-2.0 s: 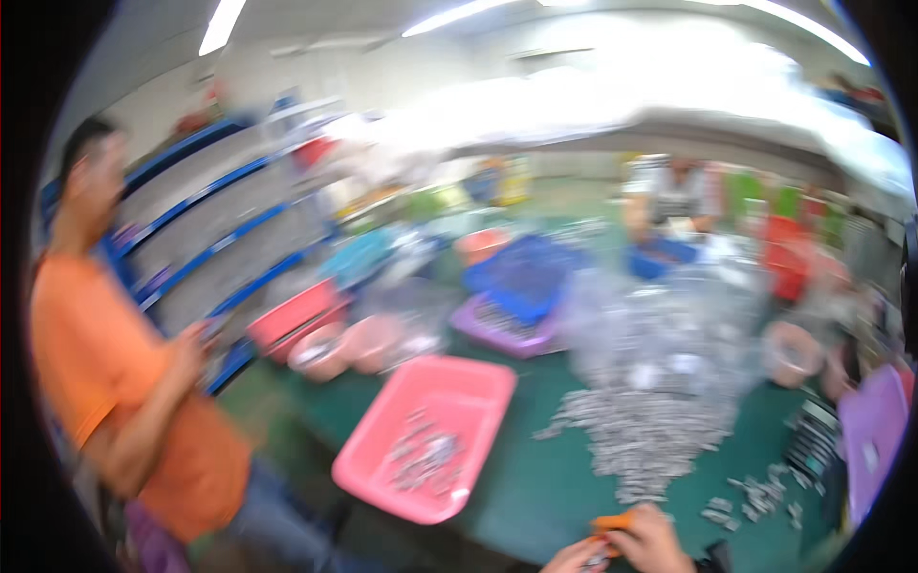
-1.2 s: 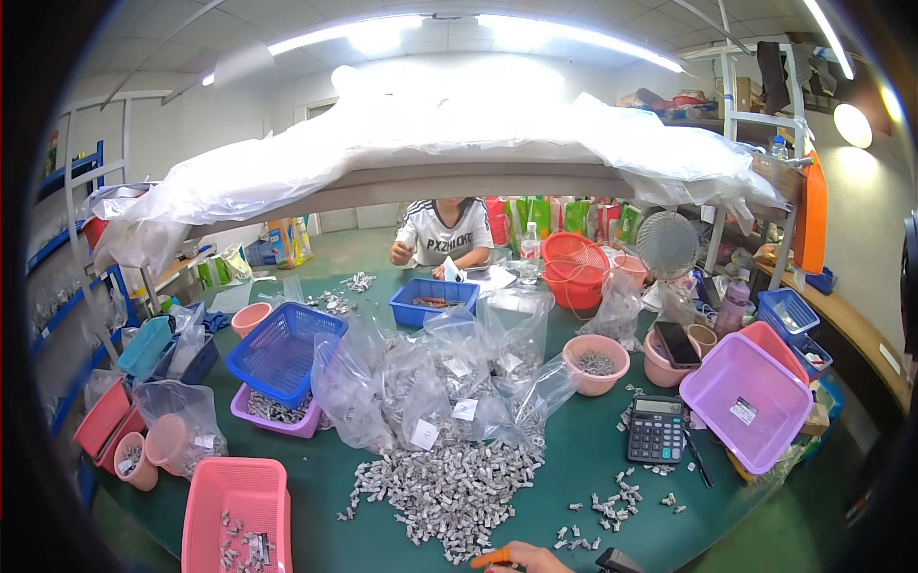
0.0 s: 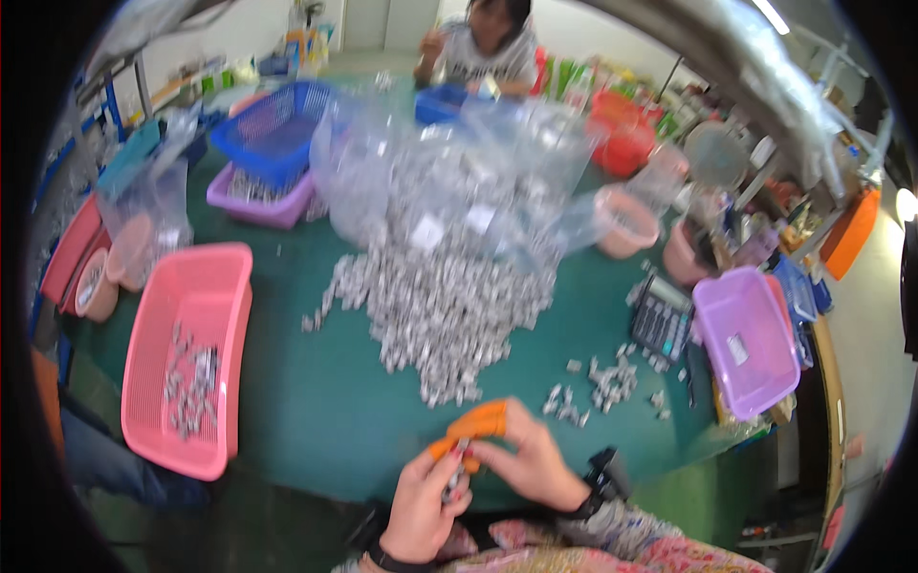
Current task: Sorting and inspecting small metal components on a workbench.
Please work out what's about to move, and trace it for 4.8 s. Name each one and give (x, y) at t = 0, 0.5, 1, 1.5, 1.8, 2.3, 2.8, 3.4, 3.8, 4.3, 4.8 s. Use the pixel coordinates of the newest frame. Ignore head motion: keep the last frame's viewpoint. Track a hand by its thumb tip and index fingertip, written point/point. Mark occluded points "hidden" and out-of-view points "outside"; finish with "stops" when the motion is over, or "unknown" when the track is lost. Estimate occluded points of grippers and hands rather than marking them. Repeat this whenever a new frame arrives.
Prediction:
handful of small metal parts: (455, 484) (453, 496) (443, 498) (446, 503) (456, 500) (455, 490) (297, 453) hidden (370, 525) (445, 510) (450, 509)
small silver metal part: (463, 446) (467, 455) (554, 398) hidden hidden hidden hidden hidden hidden hidden hidden
small silver metal part: hidden hidden (484, 424) (487, 429) (487, 451) (484, 448) (420, 512) (420, 512) (421, 503) (491, 456) hidden
left hand: (453, 451)/(465, 446) (455, 460)/(471, 450) (444, 465)/(465, 458) (447, 470)/(468, 462) (460, 463)/(475, 452) (444, 457)/(476, 458) (275, 417)/(304, 417) unknown
right hand: (471, 448)/(460, 426) (475, 456)/(468, 416) (561, 403)/(553, 384) (509, 430)/(500, 413) (491, 455)/(479, 433) (486, 455)/(475, 428) (497, 419)/(491, 403) (446, 507)/(427, 492) (441, 522)/(422, 494) (496, 469)/(491, 447) (492, 437)/(492, 416)

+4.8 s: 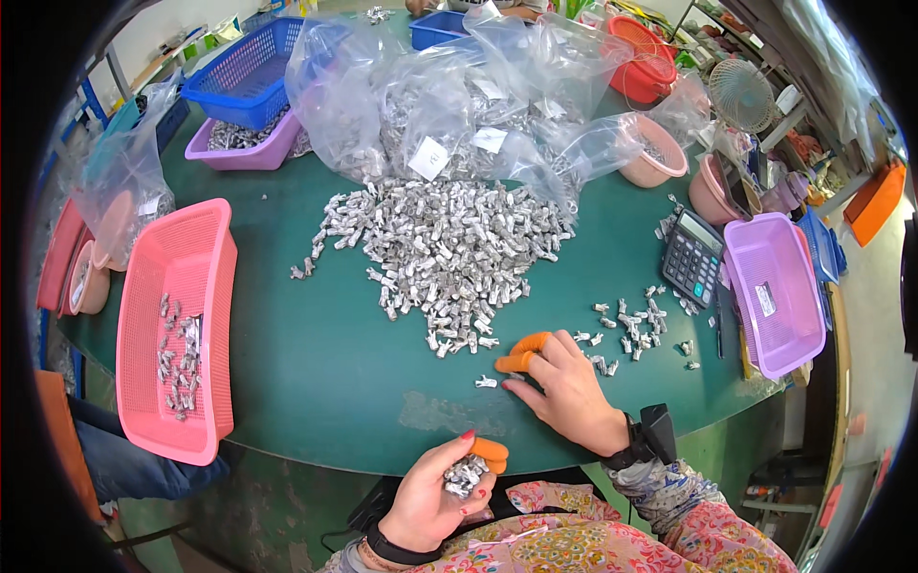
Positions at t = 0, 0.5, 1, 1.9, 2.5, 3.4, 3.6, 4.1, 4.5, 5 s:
handful of small metal parts: (465, 476) (453, 471) (446, 472) (464, 472) (450, 468) (450, 471) (453, 472) (452, 474) (462, 469) (455, 459)
small silver metal part: (486, 381) (486, 381) (486, 381) (485, 381) (484, 413) hidden hidden hidden hidden hidden
small silver metal part: hidden hidden hidden hidden hidden (507, 393) (507, 393) (505, 382) (487, 448) hidden
left hand: (463, 432)/(502, 449) (451, 432)/(477, 440) (437, 430)/(478, 444) (459, 432)/(497, 446) (438, 429)/(469, 415) (433, 429)/(478, 438) (434, 429)/(477, 436) (435, 433)/(478, 437) (443, 431)/(483, 433) (445, 424)/(478, 425)
right hand: (508, 387)/(508, 363) (625, 187)/(622, 172) (521, 341)/(520, 316) (501, 388)/(498, 363) (486, 417)/(489, 398) (522, 379)/(519, 355) (511, 381)/(507, 358) (502, 390)/(505, 370) (494, 443)/(491, 406) (513, 407)/(515, 385)

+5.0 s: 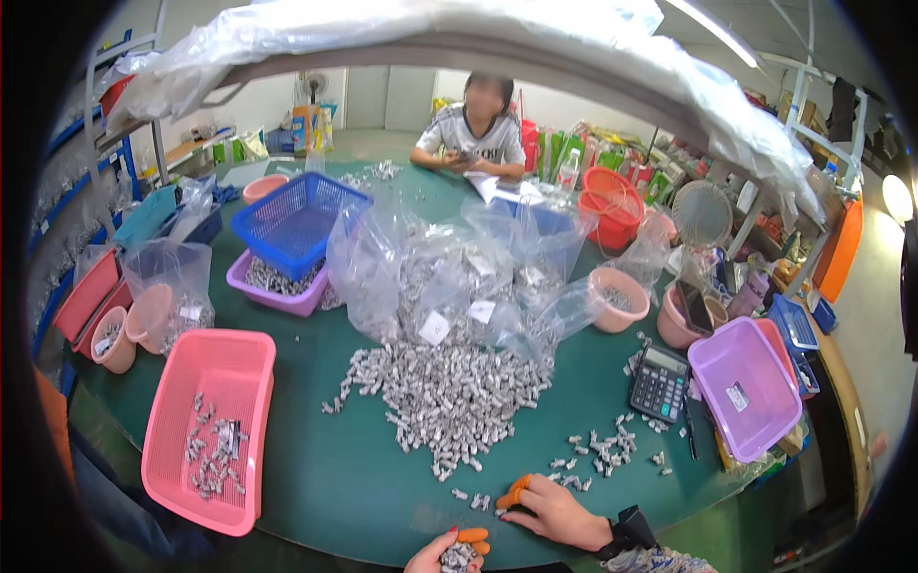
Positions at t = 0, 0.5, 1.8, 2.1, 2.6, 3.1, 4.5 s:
small silver metal part: hidden hidden (488, 501) (496, 503) (548, 463) hidden hidden
small silver metal part: (459, 494) (459, 494) (459, 494) (459, 494) (459, 494) (459, 494) (488, 494)
right hand: (506, 520)/(508, 502) (509, 509)/(512, 498) (494, 510)/(498, 488) (496, 507)/(501, 493) (545, 474)/(550, 460) (498, 509)/(491, 496) (491, 497)/(487, 486)

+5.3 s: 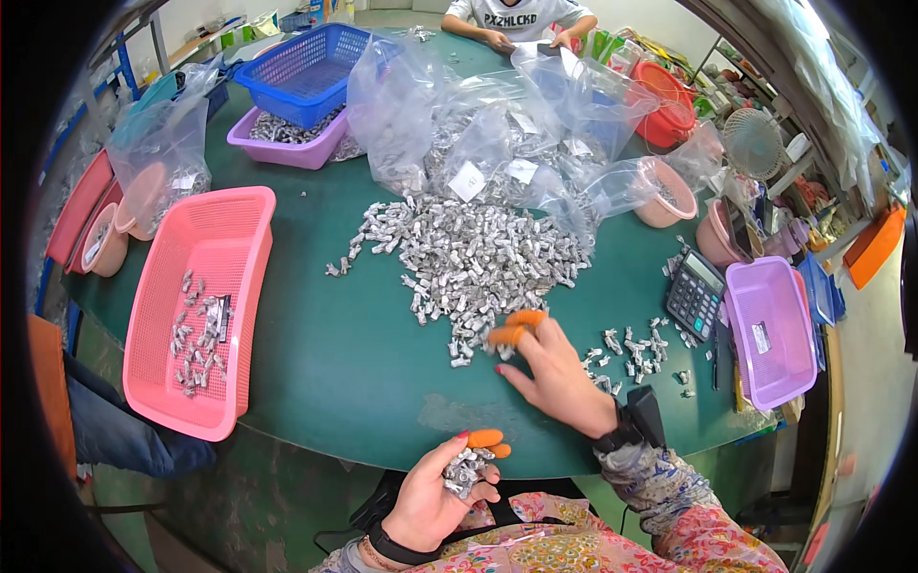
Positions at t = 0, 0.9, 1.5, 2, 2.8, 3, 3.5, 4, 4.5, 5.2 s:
small silver metal part: hidden (518, 366) (518, 366) (520, 367) (567, 356) hidden hidden hidden hidden hidden
small silver metal part: hidden hidden hidden hidden hidden hidden (504, 343) (504, 343) (510, 362) hidden
right hand: (506, 366)/(500, 333) (538, 388)/(541, 369) (553, 388)/(550, 369) (532, 373)/(530, 354) (566, 363)/(566, 345) (528, 370)/(525, 352) (526, 374)/(525, 354) (525, 360)/(534, 341) (513, 369)/(511, 349) (523, 384)/(525, 364)

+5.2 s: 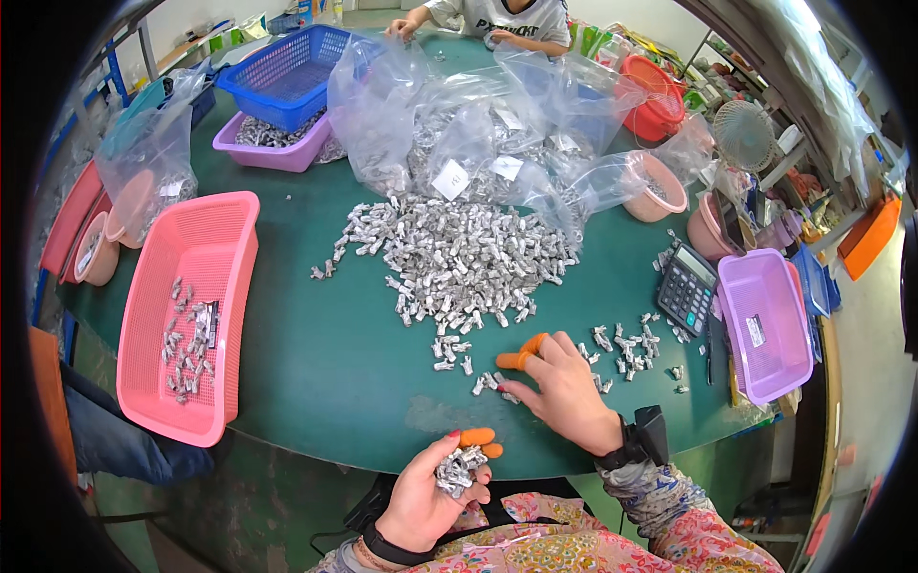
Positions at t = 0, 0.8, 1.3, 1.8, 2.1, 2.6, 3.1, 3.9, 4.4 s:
handful of small metal parts: (459, 470) (323, 409) (267, 400) (467, 459) (466, 471) stops
small silver metal part: (509, 397) (509, 397) (509, 397) (509, 397) (514, 396) (504, 447) hidden hidden hidden
small silver metal part: hidden hidden hidden (489, 378) (489, 378) (489, 378) (507, 383) (510, 397) hidden
left hand: (444, 436)/(484, 433) (306, 379)/(330, 368) (246, 367)/(269, 352) (455, 425)/(491, 431) (458, 435)/(492, 441) (465, 433)/(501, 434) (461, 437)/(495, 437) stops
right hand: (512, 382)/(513, 363) (718, 243)/(719, 232) (729, 255)/(730, 242) (591, 356)/(597, 336) (517, 404)/(518, 384) (515, 424)/(513, 394) (512, 391)/(511, 374) (513, 407)/(511, 382) (493, 393)/(481, 378)

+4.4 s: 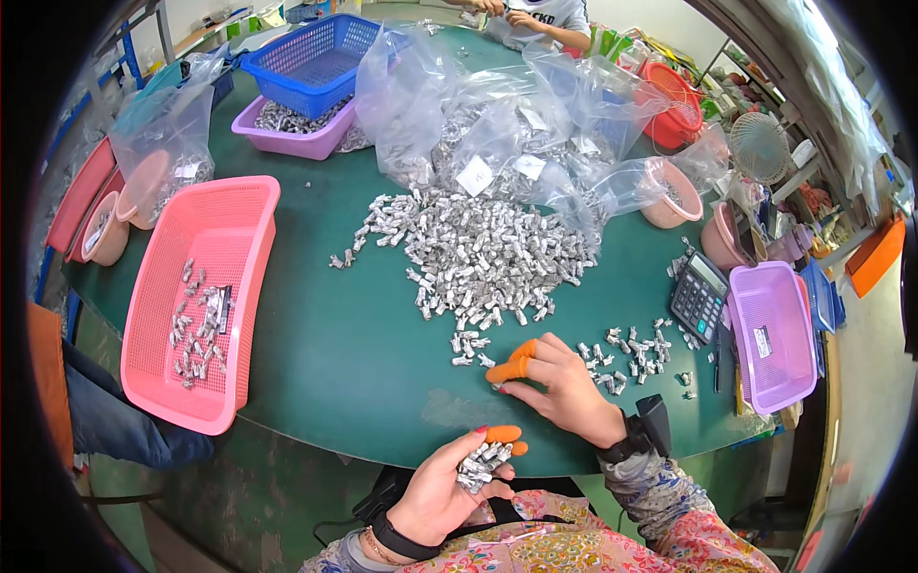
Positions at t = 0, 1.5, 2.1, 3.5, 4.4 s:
handful of small metal parts: (483, 464) hidden (217, 323) stops
small cluster of metal parts: (638, 354) (638, 354) (696, 364) stops
batch of loose metal parts: hidden hidden hidden (510, 366) (538, 363)
left hand: (472, 431)/(505, 434) (241, 383)/(247, 346) (399, 404)/(414, 391) (498, 438)/(488, 378) (520, 434)/(524, 401)
right hand: (507, 391)/(496, 375) (536, 377)/(550, 345) (633, 340)/(645, 326) (522, 411)/(520, 358) (569, 377)/(575, 362)

